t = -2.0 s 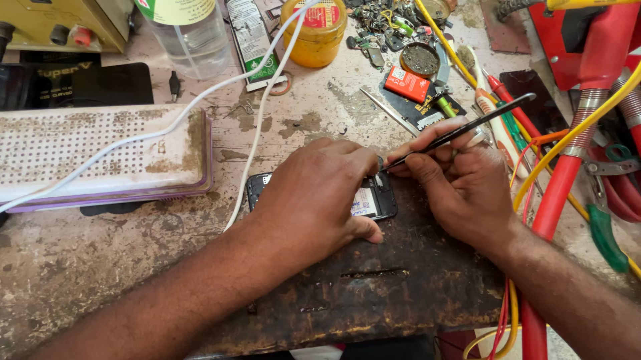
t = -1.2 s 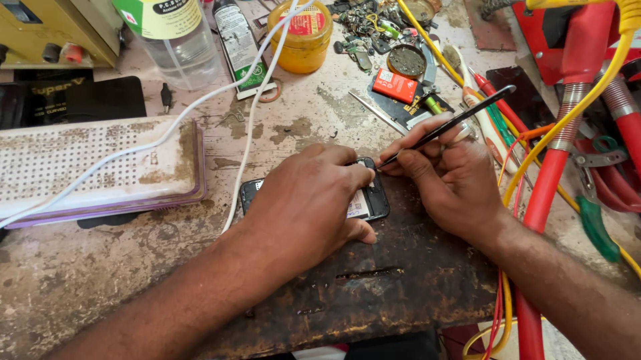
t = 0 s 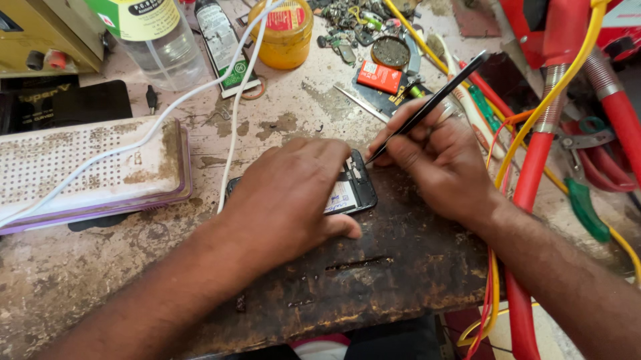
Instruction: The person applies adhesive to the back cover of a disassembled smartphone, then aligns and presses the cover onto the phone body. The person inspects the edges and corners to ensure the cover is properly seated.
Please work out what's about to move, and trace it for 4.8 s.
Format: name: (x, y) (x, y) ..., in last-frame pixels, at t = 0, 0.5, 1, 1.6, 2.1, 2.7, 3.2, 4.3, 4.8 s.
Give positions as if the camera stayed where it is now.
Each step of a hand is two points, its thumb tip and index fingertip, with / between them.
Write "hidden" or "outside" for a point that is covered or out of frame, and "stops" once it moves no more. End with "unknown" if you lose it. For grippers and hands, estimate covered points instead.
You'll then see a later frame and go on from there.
opened smartphone body: (302, 191) (314, 181) (345, 149) (364, 115) (358, 135) (367, 172) (360, 176) (363, 180) (349, 187)
black tweezers: (428, 107) (448, 96) (437, 100) stops
left hand: (362, 243)/(343, 158) (352, 220)/(318, 148) (370, 200)/(363, 102) (315, 86)/(321, 68) (355, 132)/(342, 84) (369, 157)/(360, 117) (364, 160)/(354, 121) (355, 164)/(359, 120) (356, 160)/(341, 129)
right hand: (394, 138)/(393, 126) (444, 120)/(458, 72) (408, 124)/(388, 127) (425, 129)/(404, 124) (419, 121)/(399, 104) (418, 119)/(393, 128) (393, 138)/(375, 131) (382, 150)/(376, 131) (376, 153)/(371, 133)

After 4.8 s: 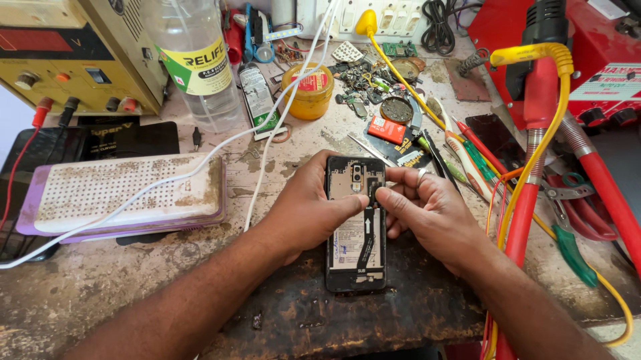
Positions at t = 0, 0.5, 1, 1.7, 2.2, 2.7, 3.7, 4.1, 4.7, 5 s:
opened smartphone body: (357, 224) (330, 232) (338, 222) stops
green and black adhesive tube: (259, 101) (259, 101) (259, 101) (259, 101) (259, 101) (259, 101) (332, 135) (362, 146) (407, 161) (385, 153)
small black tube cap: hidden hidden hidden hidden hidden hidden (270, 102) (286, 124) (347, 202) (335, 192)
left hand: (364, 199)/(352, 171) (378, 239)/(333, 154) (361, 247)/(356, 161) (396, 191)/(416, 129) (465, 265)/(503, 254) (567, 323)/(624, 334) (322, 118)/(278, 73) (326, 128)/(321, 104) (375, 213)/(373, 163) (374, 197)/(367, 149)
right hand: (383, 194)/(378, 176) (439, 194)/(450, 180) (416, 215)/(419, 200) (398, 221)/(391, 205) (126, 339)/(145, 323) (275, 72)/(276, 72) (349, 152)/(347, 112) (411, 155)/(398, 145) (426, 136)/(417, 133) (423, 144)/(409, 125)

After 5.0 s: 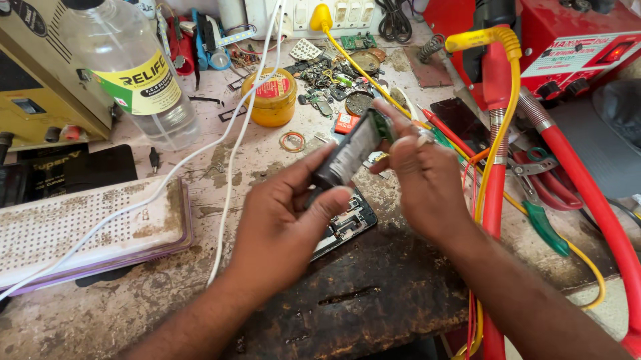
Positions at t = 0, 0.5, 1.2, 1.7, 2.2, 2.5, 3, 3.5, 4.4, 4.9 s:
green and black adhesive tube: (354, 151) (362, 161) (383, 154) (390, 145) (379, 127) (426, 85) (325, 187) (321, 179) (344, 166) (365, 158)
small black tube cap: (309, 195) (303, 185) (323, 172) (313, 157) (302, 144) hidden hidden hidden hidden hidden
left hand: (349, 196)/(337, 147) (332, 198)/(324, 149) (331, 188)/(302, 182) (332, 167)/(320, 158) (338, 170)/(312, 141) (259, 86)/(279, 118) (191, 83)/(220, 102) (192, 83)/(226, 112) (196, 69)/(230, 108) (193, 68)/(224, 111)
right hand: (392, 137)/(376, 118) (375, 156)/(365, 143) (389, 159)/(377, 132) (396, 153)/(388, 129) (389, 127)/(387, 107) (426, 84)/(426, 62) (315, 201)/(309, 179) (314, 193)/(311, 171) (335, 176)/(335, 158) (356, 167)/(357, 152)

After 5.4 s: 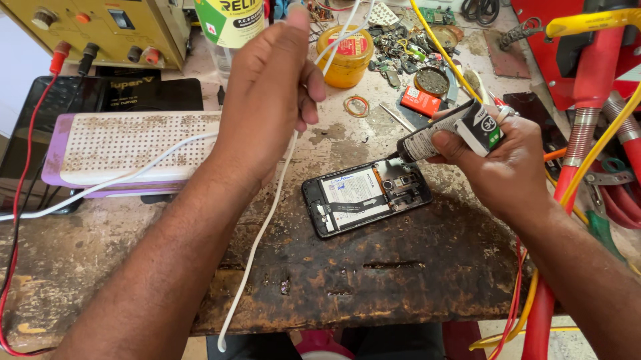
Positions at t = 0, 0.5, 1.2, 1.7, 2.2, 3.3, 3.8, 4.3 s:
green and black adhesive tube: (449, 133) (470, 134) (491, 171) (498, 188) (482, 190) (432, 192) (413, 193) (404, 180)
small black tube cap: hidden hidden hidden hidden (336, 99) (330, 73) (336, 66) (335, 61)
left hand: (298, 18)/(309, 69) (387, 240)/(366, 157) (383, 230)/(365, 161) (396, 226)/(363, 157) (379, 104)/(338, 118) (373, 65)/(340, 85) (384, 63)/(347, 86) (385, 49)/(348, 81)
right hand: (437, 137)/(438, 125) (457, 134)/(461, 122) (473, 172)/(484, 154) (481, 190)/(490, 172) (469, 194)/(476, 173) (419, 204)/(417, 181) (401, 204)/(399, 180) (386, 194)/(384, 174)

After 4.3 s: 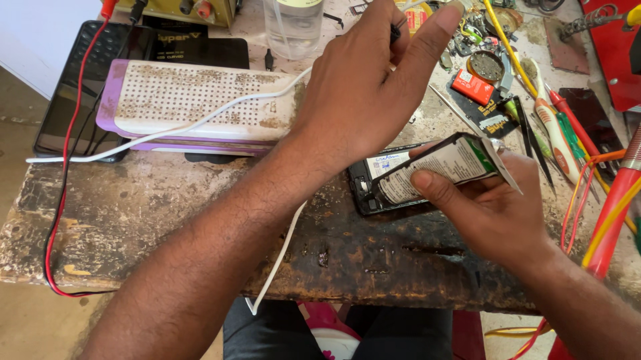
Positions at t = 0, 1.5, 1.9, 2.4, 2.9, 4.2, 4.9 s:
green and black adhesive tube: (441, 168) (601, 90) (596, 111) (592, 112) (590, 112) (550, 124) (528, 114)
small black tube cap: (395, 32) hidden (429, 107) (433, 115) (434, 117) (433, 118) (383, 105)
left hand: (457, 22)/(401, 57) (445, 95)/(451, 81) (447, 123)/(457, 96) (451, 137)/(462, 102) (452, 138)/(462, 107) (434, 115)/(420, 149) (435, 115)/(415, 117)
right hand: (421, 181)/(420, 160) (590, 104)/(598, 57) (619, 125)/(575, 107) (609, 128)/(571, 106) (609, 128)/(571, 106) (528, 146)/(546, 100) (517, 123)/(495, 99)

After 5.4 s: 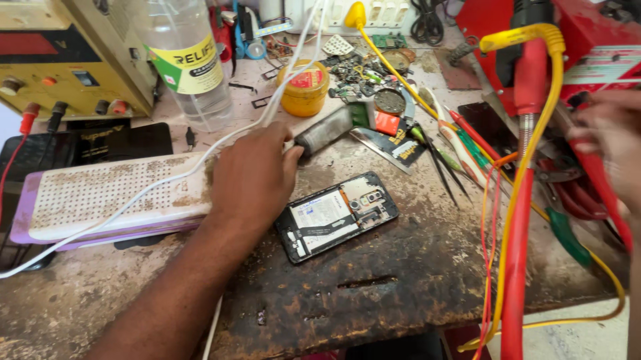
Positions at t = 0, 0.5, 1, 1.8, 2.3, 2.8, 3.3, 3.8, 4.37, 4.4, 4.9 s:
black phone back cover: (485, 128) (485, 128) (485, 128) (486, 101) (487, 86) (571, 88) (344, 127) (301, 96) (271, 78) (275, 79) (283, 86)
left hand: (302, 151)/(287, 139) (312, 143)/(296, 128) (321, 147)/(302, 130) (321, 133)/(311, 120) (325, 132)/(312, 116) (335, 134)/(321, 119) (365, 159)/(363, 148) (334, 135)/(324, 121) (313, 119)/(303, 106) (311, 117)/(302, 106) (320, 124)/(311, 112)
right hand: (597, 105)/(592, 93) (530, 154)/(511, 131) (563, 117)/(555, 113) (467, 115)/(472, 109) (518, 80)/(528, 67) (593, 149)/(609, 140) (436, 177)/(446, 167) (375, 148)/(379, 109) (391, 125)/(405, 90) (397, 120)/(411, 87) (362, 168)/(362, 115)

